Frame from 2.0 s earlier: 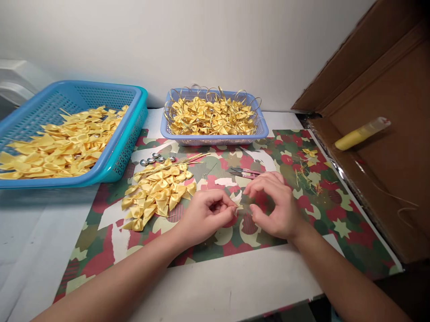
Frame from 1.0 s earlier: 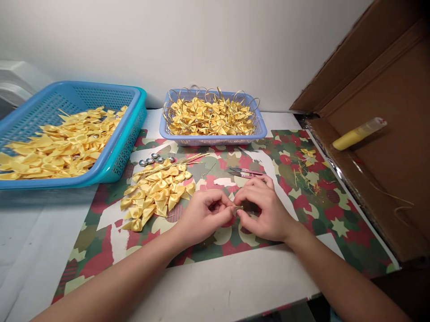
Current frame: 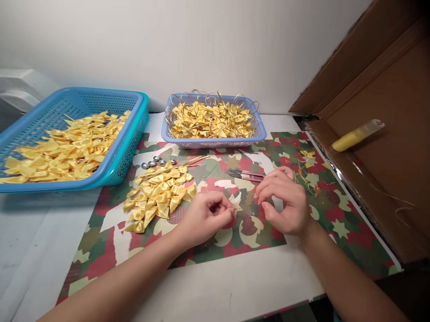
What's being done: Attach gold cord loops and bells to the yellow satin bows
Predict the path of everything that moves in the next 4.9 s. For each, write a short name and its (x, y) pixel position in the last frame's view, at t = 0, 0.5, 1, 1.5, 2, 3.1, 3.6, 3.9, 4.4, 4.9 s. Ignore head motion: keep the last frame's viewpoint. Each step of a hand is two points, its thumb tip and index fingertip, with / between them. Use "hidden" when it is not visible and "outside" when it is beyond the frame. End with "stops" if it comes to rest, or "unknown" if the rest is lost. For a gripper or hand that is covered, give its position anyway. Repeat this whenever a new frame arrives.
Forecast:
pink thread snips: (247, 175) (247, 175) (247, 175) (247, 176) (258, 181) (258, 171) (261, 174) stops
needle with yellow thread: (239, 209) (244, 206) (258, 206) (241, 194) (238, 192) hidden hidden (255, 163) (282, 205) (234, 202)
left hand: (234, 213)/(230, 218) (237, 214)/(231, 220) (241, 265)/(250, 233) (241, 187)/(232, 203) (237, 184)/(233, 200) unknown
right hand: (265, 203)/(264, 207) (251, 199)/(255, 211) (276, 184)/(273, 198) (247, 184)/(249, 175) (263, 175)/(257, 188) (255, 172)/(257, 171) (219, 190)/(214, 209) (249, 156)/(255, 171) (301, 167)/(293, 177) (232, 205)/(233, 212)

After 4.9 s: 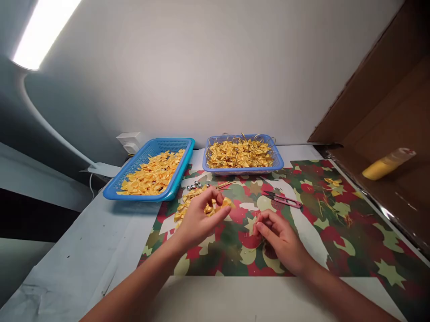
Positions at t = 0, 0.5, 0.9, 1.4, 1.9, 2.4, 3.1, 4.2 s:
needle with yellow thread: (257, 220) (252, 228) stops
yellow satin bow: (224, 204) (247, 217) (247, 219) (247, 220) (248, 224) (250, 227) (247, 223) (247, 223)
left hand: (231, 205)/(221, 207) (247, 219)/(246, 213) (249, 225)/(248, 214) (248, 226)/(247, 215) (248, 228)/(248, 217) (250, 230)/(252, 218) (246, 226)/(246, 216) (246, 225)/(246, 216)
right hand: (256, 222)/(257, 230) (255, 227)/(253, 235) (256, 229)/(256, 238) stops

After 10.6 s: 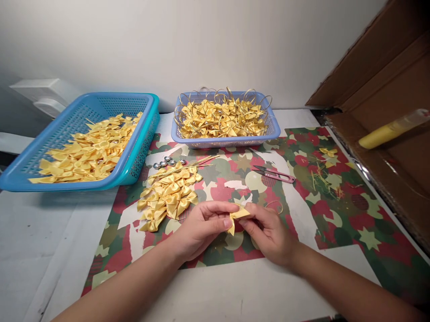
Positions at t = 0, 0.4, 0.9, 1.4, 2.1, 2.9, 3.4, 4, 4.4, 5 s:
needle with yellow thread: (240, 220) (240, 223) (238, 220) (239, 219) (243, 224) (301, 265) hidden (251, 212) (246, 207) (245, 203)
yellow satin bow: (236, 217) (237, 219) (236, 213) (237, 214) (240, 225) (243, 219) (229, 212) stops
left hand: (236, 223)/(236, 210) (237, 226)/(236, 213) (234, 220)/(235, 207) (236, 219)/(237, 206) (248, 228)/(251, 213) (243, 229)/(252, 210) (201, 186)/(208, 174) (190, 160)/(191, 161) (243, 191)/(241, 194) (247, 198)/(241, 192)

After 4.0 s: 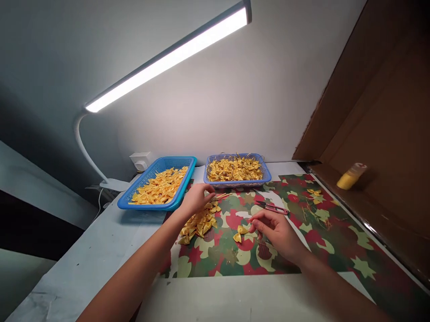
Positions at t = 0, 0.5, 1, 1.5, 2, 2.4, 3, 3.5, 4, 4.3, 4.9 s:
needle with yellow thread: (251, 221) (249, 219) (249, 220) (252, 216) (272, 207) (248, 229) (252, 227) (250, 229) stops
small silver bell: hidden (243, 216) (246, 220) (264, 241) (275, 279) stops
left hand: (215, 194)/(214, 195) (245, 206)/(247, 215) (249, 212)/(247, 214) (251, 214)/(252, 217) (241, 238)/(238, 237) (249, 235)/(245, 242) (248, 230)/(244, 233) (248, 231)/(243, 238) stops
right hand: (252, 219)/(250, 225) (252, 220)/(247, 225) (252, 222)/(248, 227) (253, 221)/(250, 220) (276, 211)/(271, 215) (249, 227)/(248, 236) (255, 226)/(261, 240) (252, 228)/(260, 241) stops

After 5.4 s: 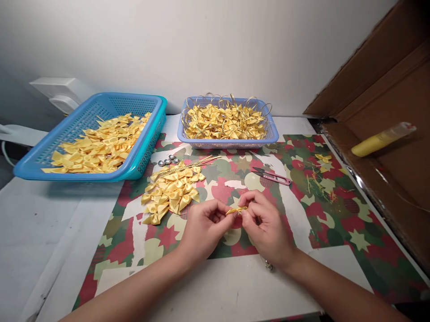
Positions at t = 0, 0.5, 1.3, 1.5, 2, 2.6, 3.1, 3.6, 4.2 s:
needle with yellow thread: (242, 212) (239, 212) (239, 220) (238, 221) (239, 226) (240, 225) (244, 215) stops
left hand: (238, 214)/(232, 221) (236, 215)/(232, 220) (234, 212)/(231, 218) (234, 211)/(231, 218) (234, 216)/(231, 222) (233, 214)/(231, 221) (232, 212)/(230, 220) (232, 215)/(233, 221) (225, 212)/(229, 214)
right hand: (245, 212)/(255, 229) (244, 214)/(249, 229) (239, 231)/(241, 232) (237, 242)/(241, 231) (232, 252)/(248, 237) (240, 245)/(245, 237) (249, 214)/(246, 229) (249, 218)/(242, 231) (249, 214)/(245, 226)

